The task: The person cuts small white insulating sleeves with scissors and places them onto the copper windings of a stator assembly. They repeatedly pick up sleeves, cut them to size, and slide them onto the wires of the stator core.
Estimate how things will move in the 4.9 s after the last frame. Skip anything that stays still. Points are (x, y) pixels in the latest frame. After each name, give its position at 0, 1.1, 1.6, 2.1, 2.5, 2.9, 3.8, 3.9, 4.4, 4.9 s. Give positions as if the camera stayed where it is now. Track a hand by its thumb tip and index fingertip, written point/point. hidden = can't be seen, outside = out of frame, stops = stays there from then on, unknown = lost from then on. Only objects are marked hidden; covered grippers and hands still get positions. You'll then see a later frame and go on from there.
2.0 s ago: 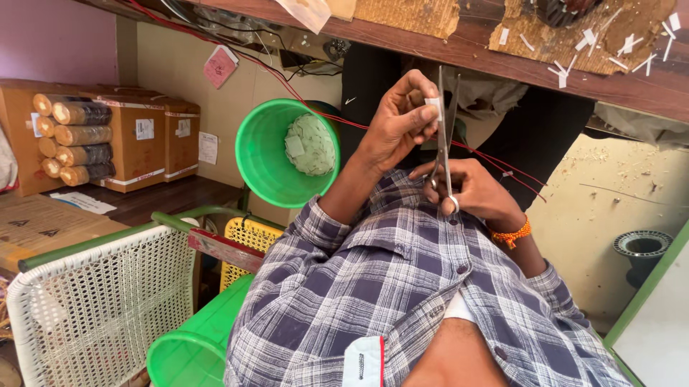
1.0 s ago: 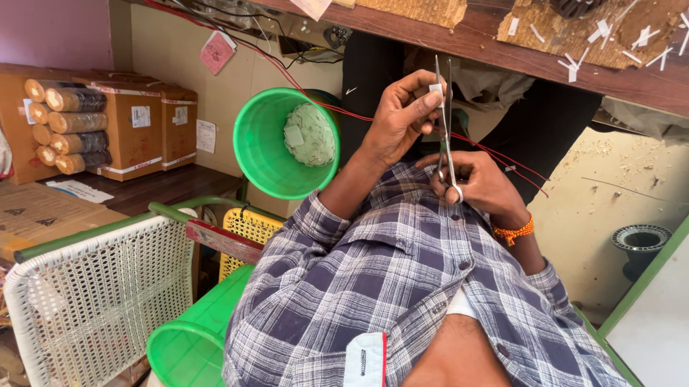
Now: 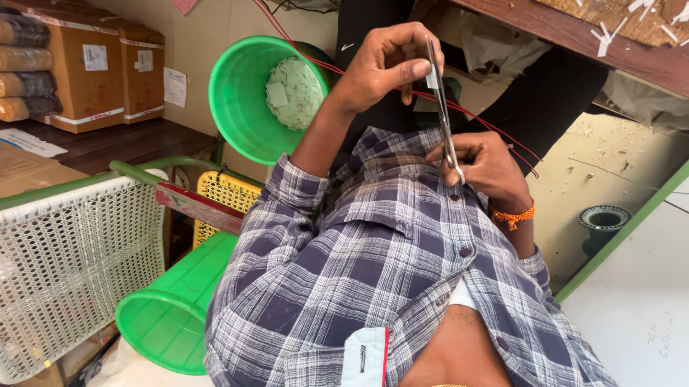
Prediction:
steel scissors: (442, 110) (542, 91) (556, 116) (549, 126) (464, 116) (464, 107) (456, 114) (455, 113) (446, 118) (443, 119)
small white insulating paper piece: (432, 77) (468, 106) (476, 101) (473, 82) (469, 65) (457, 65) (445, 77) (445, 76) (435, 83) (433, 89)
left hand: (427, 67)/(433, 62) (470, 109)/(499, 69) (482, 107)/(486, 100) (474, 103)/(492, 93) (469, 73)/outside (454, 64)/(468, 54) (444, 74)/(446, 76) (443, 74)/(447, 74) (434, 83)/(442, 79) (427, 82)/(433, 81)
right hand: (439, 179)/(434, 160) (477, 114)/(489, 94) (483, 115)/(495, 103) (488, 104)/(509, 97) (458, 189)/(424, 153) (471, 185)/(434, 155) (464, 190)/(433, 159) (461, 189)/(432, 158) (446, 189)/(437, 171) (449, 189)/(443, 169)

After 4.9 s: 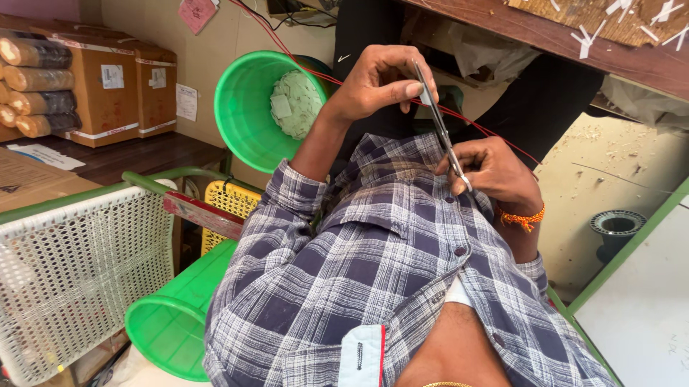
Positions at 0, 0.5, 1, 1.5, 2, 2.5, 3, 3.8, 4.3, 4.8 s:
steel scissors: (439, 124) (687, 89) outside outside stops
small white insulating paper piece: (425, 95) (442, 75) (451, 87) (500, 92) (486, 105) (490, 80) (496, 73) (501, 102) (643, 38) hidden
left hand: (419, 88)/(426, 87) (438, 66)/(445, 63) (450, 83)/(460, 76) (499, 91)/(514, 55) (478, 111)/(480, 103) (480, 82)/(477, 78) (489, 89)/(499, 57) (497, 110)/(472, 112) (560, 20)/outside outside
right hand: (448, 192)/(442, 173) (593, 135)/(632, 107) outside (501, 100)/(511, 88) (487, 109)/(489, 105) (500, 87)/(509, 76) (499, 71)/(500, 70) (491, 116)/(504, 104) (650, 39)/(656, 48) outside

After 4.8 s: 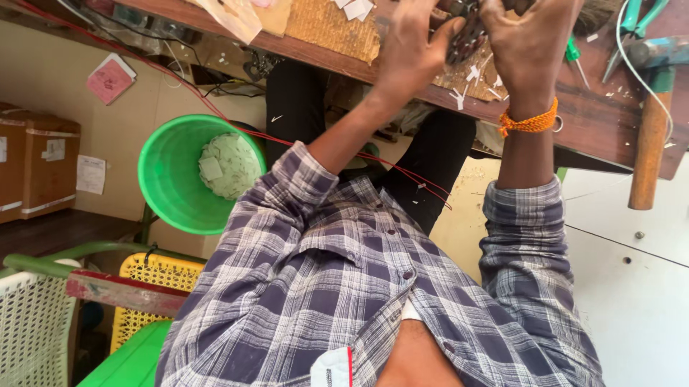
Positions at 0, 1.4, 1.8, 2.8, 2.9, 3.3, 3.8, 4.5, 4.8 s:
steel scissors: (558, 121) (558, 121) (558, 121) (558, 121) (558, 83) (550, 102) (466, 159) (402, 152) (397, 144)
small white insulating paper piece: hidden hidden hidden (355, 45) (356, 45) (340, 59) (386, 116) (385, 119) (379, 112)
copper-wound stator with shaft: (468, 27) outside outside (489, 40) stops
left hand: (466, 15)/outside (478, 34)/outside (366, 1)/outside (356, 42)/(348, 43) (365, 40)/(353, 40) (348, 58)/(345, 47) (390, 114)/(394, 104) (380, 122)/(391, 115) (376, 114)/(386, 107)
right hand: outside/(515, 5) outside (503, 8)/outside (558, 135)/(566, 133) (532, 143)/(551, 137) (527, 159)/(553, 134) (413, 197)/(406, 171) (392, 220)/(359, 194) (387, 216)/(359, 190)

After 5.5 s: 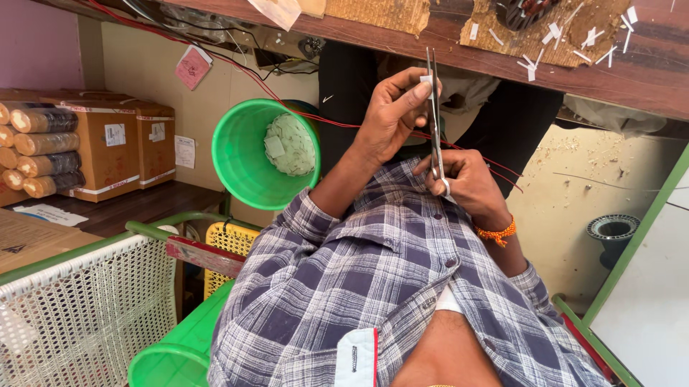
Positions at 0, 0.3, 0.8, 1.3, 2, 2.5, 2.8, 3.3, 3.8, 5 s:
steel scissors: (435, 124) (430, 127) (438, 131) (518, 130) (508, 128) (508, 135) (515, 116) (439, 146) (435, 139) (430, 146)
small white insulating paper piece: (426, 85) (420, 92) (427, 93) (443, 129) (461, 144) (462, 149) (445, 124) (431, 113) (423, 109) (415, 121)
left hand: (423, 84)/(434, 80) (415, 80)/(426, 80) (417, 85)/(429, 81) (440, 130)/(446, 69) (454, 142)/(462, 114) (456, 149)/(464, 142) (445, 126)/(449, 111) (430, 113)/(438, 76) (422, 106)/(430, 101) (409, 115)/(413, 111)
right hand: (422, 185)/(419, 175) (424, 189)/(419, 176) (434, 188)/(431, 181) (454, 142)/(475, 114) (460, 147)/(471, 134) (454, 140)/(468, 130) (452, 146)/(461, 123) (449, 216)/(414, 183) (443, 207)/(419, 179) (440, 210)/(432, 190)

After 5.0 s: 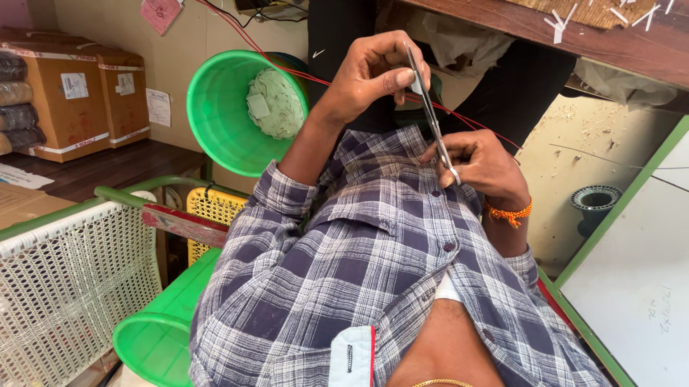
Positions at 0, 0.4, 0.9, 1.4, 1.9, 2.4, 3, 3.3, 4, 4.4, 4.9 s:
steel scissors: (430, 113) (431, 115) (686, 81) outside outside stops
small white insulating paper piece: (416, 84) (419, 82) (429, 79) (425, 65) (468, 81) (457, 103) (460, 70) (461, 99) (472, 105) (475, 102) (499, 85)
left hand: (410, 76)/(414, 72) (415, 73)/(417, 68) (423, 70)/(426, 65) (423, 63)/(426, 53) (464, 82)/(466, 68) (454, 105)/(456, 95) (460, 69)/(455, 64) (459, 118)/(469, 89) (479, 121)/(459, 106) (485, 103)/(455, 91) (504, 87)/(475, 88)
right hand: (434, 183)/(426, 161) (435, 182)/(432, 166) (613, 111)/(665, 67) (683, 25)/outside (465, 89)/(474, 80) (456, 110)/(464, 108) (469, 67)/(475, 62) (466, 85)/(475, 84) (474, 107)/(485, 110) (482, 107)/(483, 86) (491, 91)/(501, 89)

